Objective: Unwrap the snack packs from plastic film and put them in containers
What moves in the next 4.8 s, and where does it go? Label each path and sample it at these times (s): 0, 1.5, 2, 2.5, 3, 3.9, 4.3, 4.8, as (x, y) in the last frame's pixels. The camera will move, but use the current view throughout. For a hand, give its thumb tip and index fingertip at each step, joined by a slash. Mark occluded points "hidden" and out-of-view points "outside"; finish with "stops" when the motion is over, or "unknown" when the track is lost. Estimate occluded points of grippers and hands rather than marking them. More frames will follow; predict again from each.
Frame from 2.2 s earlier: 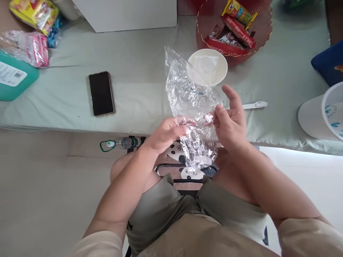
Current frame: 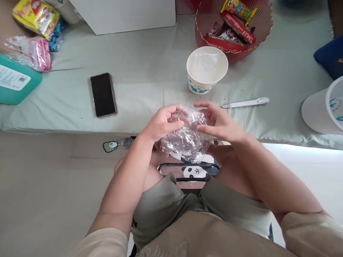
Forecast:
clear plastic film: (186, 134) (196, 112) (199, 116) (197, 116) (194, 124) (229, 58) (198, 65) hidden
left hand: (185, 126)/(186, 115) (182, 120)/(180, 109) (190, 124)/(189, 112) (194, 120)/(192, 121) (186, 114)/(191, 115) (182, 94)/(180, 90) (176, 87)/(177, 87) (168, 79)/(169, 80)
right hand: (195, 128)/(194, 111) (204, 112)/(209, 98) (201, 114)/(208, 104) (194, 119)/(198, 118) (201, 117)/(198, 118) (225, 74)/(227, 72) (202, 73)/(200, 72) (196, 77)/(192, 68)

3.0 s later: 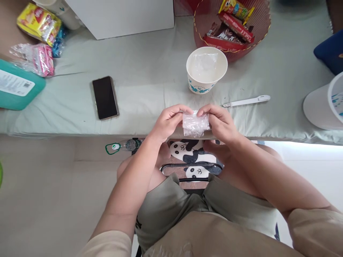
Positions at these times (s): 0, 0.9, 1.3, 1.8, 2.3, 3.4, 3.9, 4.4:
clear plastic film: (196, 124) (229, 57) (198, 66) hidden hidden hidden hidden hidden
bundle of yellow snack packs: (39, 23) (39, 23) (39, 23) (39, 23) (39, 23) (37, 26) (59, 34) (45, 33)
pink snack packs in film: (39, 59) (39, 59) (39, 59) (39, 59) (39, 59) (39, 59) (39, 59) (64, 64)
left hand: (187, 114)/(192, 115) (182, 94)/(180, 91) (177, 88)/(177, 88) (168, 80)/(170, 81) (146, 89)/(145, 90) (43, 42)/(24, 24) (61, 52)/(38, 26) (22, 35)/(24, 34)
right hand: (202, 116)/(199, 118) (225, 74)/(227, 72) (202, 73)/(200, 72) (196, 78)/(191, 68) (176, 68)/(178, 73) (115, 87)/(113, 86) (74, 60)/(64, 53) (36, 39)/(30, 27)

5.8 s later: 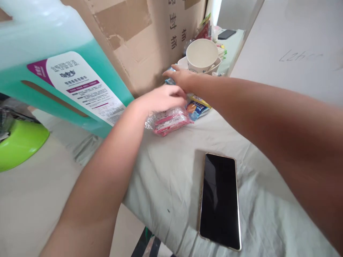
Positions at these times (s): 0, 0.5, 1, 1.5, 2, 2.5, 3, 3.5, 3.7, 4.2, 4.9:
black smartphone: (220, 199) (220, 199) (220, 199) (217, 194) (214, 184) (201, 162) stops
bundle of yellow snack packs: (198, 101) (198, 101) (225, 108) (267, 119) outside outside hidden hidden hidden hidden hidden
pink snack packs in film: (170, 121) (170, 117) (172, 124) (188, 140) (228, 129) (221, 122) stops
blue biscuit pack: (197, 110) (197, 110) (204, 119) (238, 144) (280, 140) stops
light blue biscuit pack: (169, 77) (174, 77) (180, 102) (205, 121) (257, 108) stops
left hand: (183, 102)/(185, 98) (170, 64)/(172, 75) (183, 99)/(172, 103) (195, 143)/(192, 120) (239, 133)/(231, 116) outside/(332, 125) unknown
right hand: (174, 92)/(165, 75) (175, 94)/(174, 67) (184, 113)/(174, 95) (220, 137)/(204, 118) outside unknown

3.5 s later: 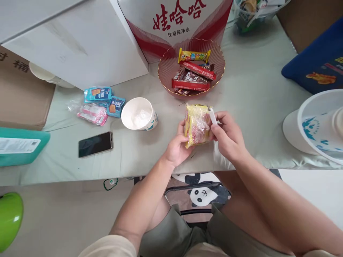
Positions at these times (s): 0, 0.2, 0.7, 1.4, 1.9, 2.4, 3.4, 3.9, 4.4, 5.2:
bundle of yellow snack packs: (198, 125) (194, 129) (185, 128) (156, 132) (183, 151) (183, 141) (182, 140) (176, 140) (180, 147) (181, 147)
clear plastic film: (199, 124) (197, 128) (186, 126) (163, 128) (186, 146) (185, 126) (182, 137) (176, 132) (180, 140) (184, 143)
white utility knife: (214, 121) (205, 131) (198, 131) (218, 121) (228, 120) stops
left hand: (190, 140)/(189, 122) (194, 136)/(189, 125) (189, 135)/(182, 125) (153, 131)/(156, 114) (189, 155)/(188, 130) (186, 154)/(174, 118) (187, 144)/(176, 124) (176, 153)/(178, 153) (180, 158)/(181, 157) (172, 161)/(168, 169)
right hand: (212, 126)/(212, 125) (204, 137)/(203, 134) (193, 139)/(194, 146) (216, 127)/(214, 122) (194, 139)/(193, 139) (203, 134)/(206, 126) (191, 156)/(194, 149) (194, 147)/(190, 143) (198, 148)/(192, 140) (212, 151)/(218, 152)

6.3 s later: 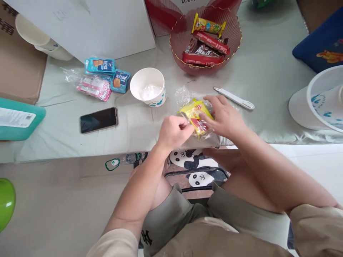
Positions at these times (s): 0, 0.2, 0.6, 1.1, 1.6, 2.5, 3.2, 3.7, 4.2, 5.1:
bundle of yellow snack packs: (197, 118) (197, 120) (196, 124) (195, 124) (195, 125) (196, 126) (199, 126) (200, 126) (202, 124) (204, 125)
clear plastic film: (194, 114) (197, 117) (197, 118) (196, 117) (193, 116) (191, 119) (188, 119) (189, 121) (189, 113) (198, 120)
left hand: (189, 129)/(178, 136) (172, 126)/(161, 138) (193, 116)/(185, 116) (161, 116)/(161, 119) (164, 100)/(167, 113) (164, 135)/(161, 142) (152, 98)/(155, 111) (182, 120)/(184, 107) (185, 127)/(184, 108) (191, 130)/(189, 111)
right hand: (199, 114)/(202, 102) (204, 111)/(205, 100) (198, 120)/(191, 115) (205, 110)/(202, 96) (189, 132)/(186, 114) (188, 134)/(186, 111) (191, 137)/(190, 110) (191, 133)/(193, 104) (194, 131)/(196, 103) (196, 131)/(200, 102)

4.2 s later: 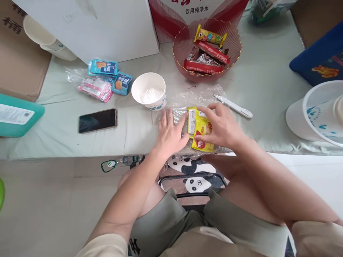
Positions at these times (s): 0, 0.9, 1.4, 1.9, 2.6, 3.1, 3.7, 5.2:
bundle of yellow snack packs: (201, 130) (203, 131) (203, 130) (201, 100) (199, 49) stops
clear plastic film: (188, 119) (197, 126) (197, 126) (197, 126) (197, 126) (197, 126) (206, 130) (197, 126)
left hand: (184, 132)/(184, 113) (190, 135)/(189, 117) (192, 136)/(188, 116) (190, 136)/(187, 116) (194, 137)/(188, 116) (196, 139)/(188, 117) (189, 110)/(187, 102) (148, 113)/(151, 128)

